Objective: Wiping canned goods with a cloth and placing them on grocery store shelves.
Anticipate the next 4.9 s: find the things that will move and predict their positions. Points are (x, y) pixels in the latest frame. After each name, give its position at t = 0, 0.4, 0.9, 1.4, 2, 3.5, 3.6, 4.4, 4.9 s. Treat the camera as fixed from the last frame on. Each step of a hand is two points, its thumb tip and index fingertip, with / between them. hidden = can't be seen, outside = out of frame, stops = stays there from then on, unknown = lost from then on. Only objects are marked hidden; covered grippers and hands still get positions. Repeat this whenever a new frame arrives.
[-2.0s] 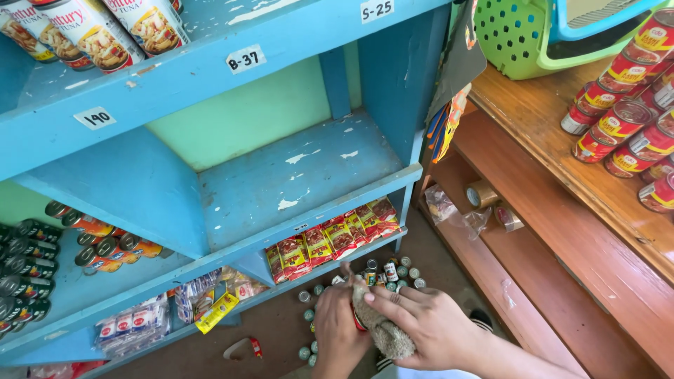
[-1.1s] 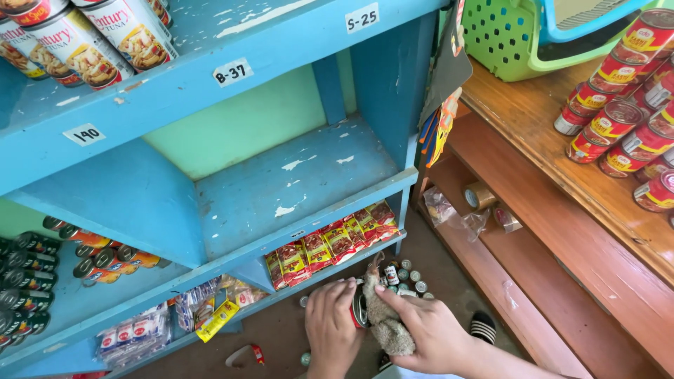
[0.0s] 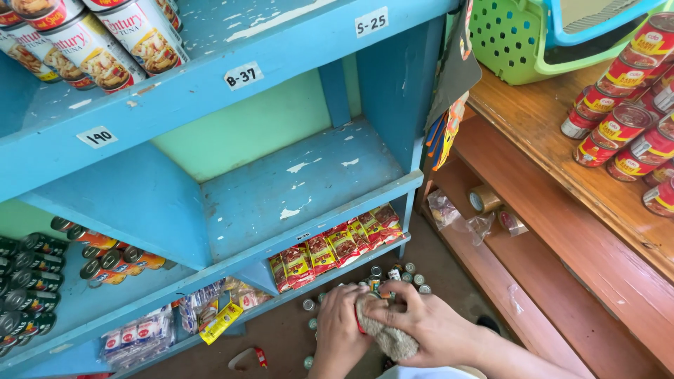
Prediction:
gray-beige wiping cloth: (388, 331) (388, 328) (387, 346) (384, 342) (386, 336) (394, 330) (394, 323) (395, 316) (418, 344)
red and yellow can: (358, 315) (357, 315) (357, 308) (355, 318) (350, 314) (387, 341) (384, 340) (382, 334) (362, 319)
left hand: (374, 321)/(363, 292) (374, 311)/(354, 298) (367, 311)/(351, 290) (364, 314)/(353, 296) (363, 313)/(346, 294) (403, 359)/(355, 289) (401, 354)/(355, 291) (395, 351)/(365, 291) (374, 319)/(374, 315)
right hand: (396, 350)/(369, 306) (391, 350)/(375, 300) (399, 367)/(371, 325) (388, 358)/(363, 313) (394, 358)/(363, 312) (407, 336)/(384, 317) (407, 330)/(387, 309) (397, 331)/(382, 309) (394, 317)/(383, 303)

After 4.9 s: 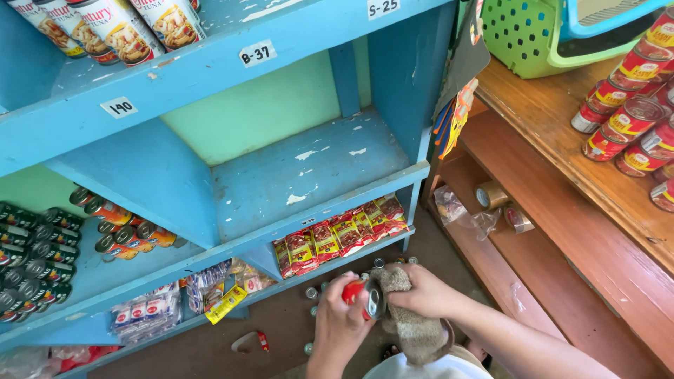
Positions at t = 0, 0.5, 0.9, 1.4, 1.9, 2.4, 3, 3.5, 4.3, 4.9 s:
gray-beige wiping cloth: (415, 324) (386, 304) (391, 299) (402, 330) (419, 277) (504, 235) (494, 254) (499, 265) (396, 294) (336, 315)
red and yellow can: (362, 297) (350, 296) (359, 302) (352, 296) (400, 274) (476, 261) (482, 257) (466, 262) (353, 286) (297, 321)
left hand: (374, 300)/(373, 292) (373, 309)/(340, 282) (373, 317)/(358, 283) (356, 302)/(359, 290) (424, 289)/(403, 261) (472, 267)/(455, 243) (422, 268)/(439, 243) (425, 265)/(438, 250) (337, 283)/(342, 282) (291, 310)/(286, 307)
right hand: (393, 298)/(383, 285) (390, 313)/(382, 285) (385, 292)/(368, 263) (382, 297)/(381, 300) (423, 287)/(410, 260) (503, 201)/(479, 198) (491, 240)/(465, 225) (485, 262)/(474, 238) (388, 306)/(371, 270) (338, 342)/(328, 300)

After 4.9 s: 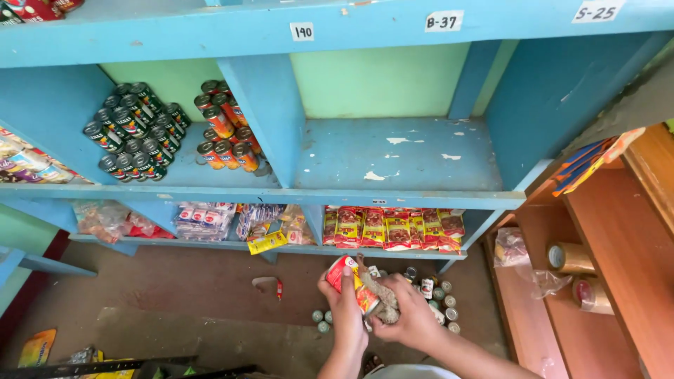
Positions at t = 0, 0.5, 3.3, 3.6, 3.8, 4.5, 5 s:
gray-beige wiping cloth: (382, 298) (385, 326) hidden (544, 350) outside outside outside
red and yellow can: (353, 285) (345, 293) outside stops
left hand: (345, 274)/(339, 269) (325, 279)/(341, 273) unknown
right hand: (375, 322)/(380, 281) (379, 299)/(373, 278) (444, 287)/(425, 259) (535, 353)/(533, 329) outside outside outside

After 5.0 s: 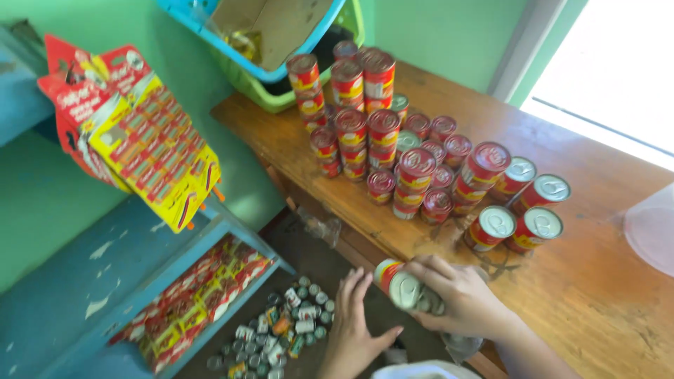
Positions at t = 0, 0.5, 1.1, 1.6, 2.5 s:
gray-beige wiping cloth: (453, 321) (357, 355) (365, 331) (332, 294) (337, 320)
red and yellow can: (398, 284) (324, 330) (336, 318) (338, 320) (306, 335)
left hand: (398, 326)/(370, 277) (344, 330)/(319, 305) (349, 330)/(326, 302) (350, 332)/(320, 307) (324, 342)/(296, 314)
right hand: (418, 308)/(408, 259) (345, 348)/(342, 311) (341, 317)/(342, 301) (319, 299)/(329, 287) (330, 338)/(310, 329)

